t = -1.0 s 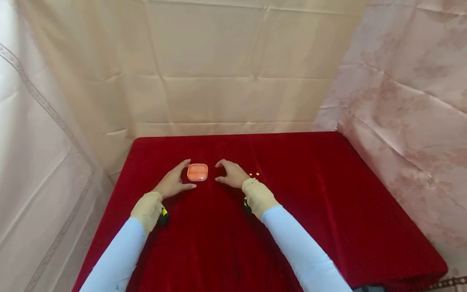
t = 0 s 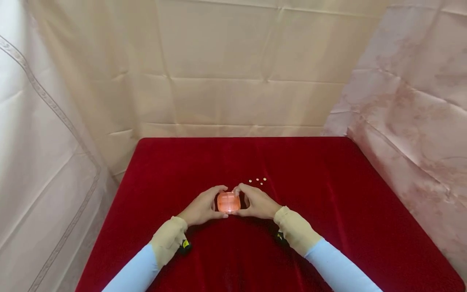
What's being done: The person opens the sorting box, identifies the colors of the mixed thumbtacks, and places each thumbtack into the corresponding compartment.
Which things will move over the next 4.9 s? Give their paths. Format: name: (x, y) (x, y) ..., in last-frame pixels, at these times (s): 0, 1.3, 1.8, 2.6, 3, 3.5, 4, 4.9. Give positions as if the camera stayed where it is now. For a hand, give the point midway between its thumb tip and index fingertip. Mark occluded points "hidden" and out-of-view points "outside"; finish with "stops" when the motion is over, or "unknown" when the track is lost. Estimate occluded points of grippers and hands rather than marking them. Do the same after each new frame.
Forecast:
orange-red thumbtack: (262, 184) (262, 184) (262, 184) (262, 184) (261, 184) (261, 184) (254, 185) (238, 182)
right hand: (236, 204) (234, 186) (233, 181) (263, 184) (262, 185) (263, 185) (255, 187) (238, 184)

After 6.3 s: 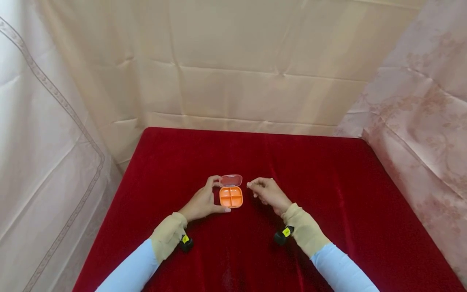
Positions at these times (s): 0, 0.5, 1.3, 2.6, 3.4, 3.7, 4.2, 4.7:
orange-red thumbtack: (248, 186) (242, 187) (233, 192) hidden hidden hidden hidden hidden
green thumbtack: hidden hidden hidden (255, 180) (259, 178) (267, 181) (265, 183) (263, 184)
right hand: (249, 186) (242, 188) (235, 192) (257, 180) (260, 179) (267, 182) (268, 184) (265, 185)

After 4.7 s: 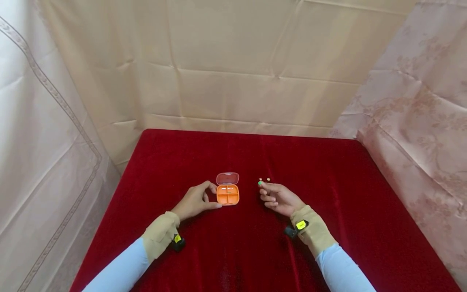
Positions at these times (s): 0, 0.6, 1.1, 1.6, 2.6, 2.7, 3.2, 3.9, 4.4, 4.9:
green thumbtack: (260, 183) (247, 186) (240, 187) (227, 190) stops
right hand: (262, 184) (248, 187) (241, 189) (229, 189) (246, 184) (257, 181) (261, 177) (268, 177) (269, 179) (272, 182)

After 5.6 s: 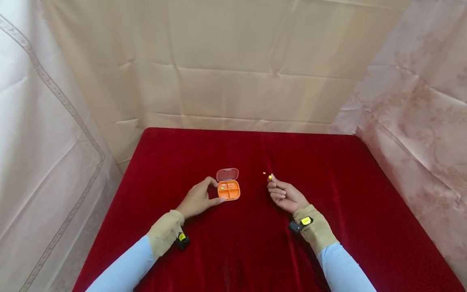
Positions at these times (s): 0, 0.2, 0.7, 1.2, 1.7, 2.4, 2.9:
yellow thumbtack: (270, 177) (271, 178) (265, 181) (252, 190) (238, 192) (234, 195) (234, 196)
right hand: (273, 177) (273, 179) (266, 183) (253, 189) (239, 192) (236, 194) (265, 174)

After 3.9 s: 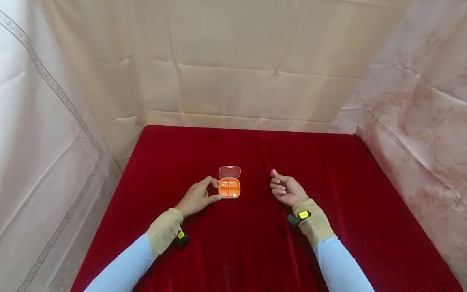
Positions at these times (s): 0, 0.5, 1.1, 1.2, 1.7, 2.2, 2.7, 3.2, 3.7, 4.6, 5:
pink thumbtack: (272, 172) (266, 173) (257, 180) (256, 181) (249, 184) (236, 186) (226, 190) (225, 190) (223, 192) (223, 192) hidden
right hand: (275, 172) (269, 175) (258, 181) (256, 181) (250, 185) (237, 186) (227, 190) (226, 190) (242, 164) (235, 178) (237, 191)

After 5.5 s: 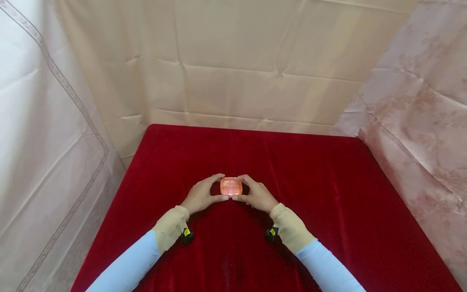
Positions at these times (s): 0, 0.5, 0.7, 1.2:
orange sorting box with clear lid: (231, 187) (231, 187) (233, 187) (258, 182)
left hand: (227, 186) (227, 187) (229, 187) (255, 183)
right hand: (235, 190) (234, 191) (236, 190) (261, 183)

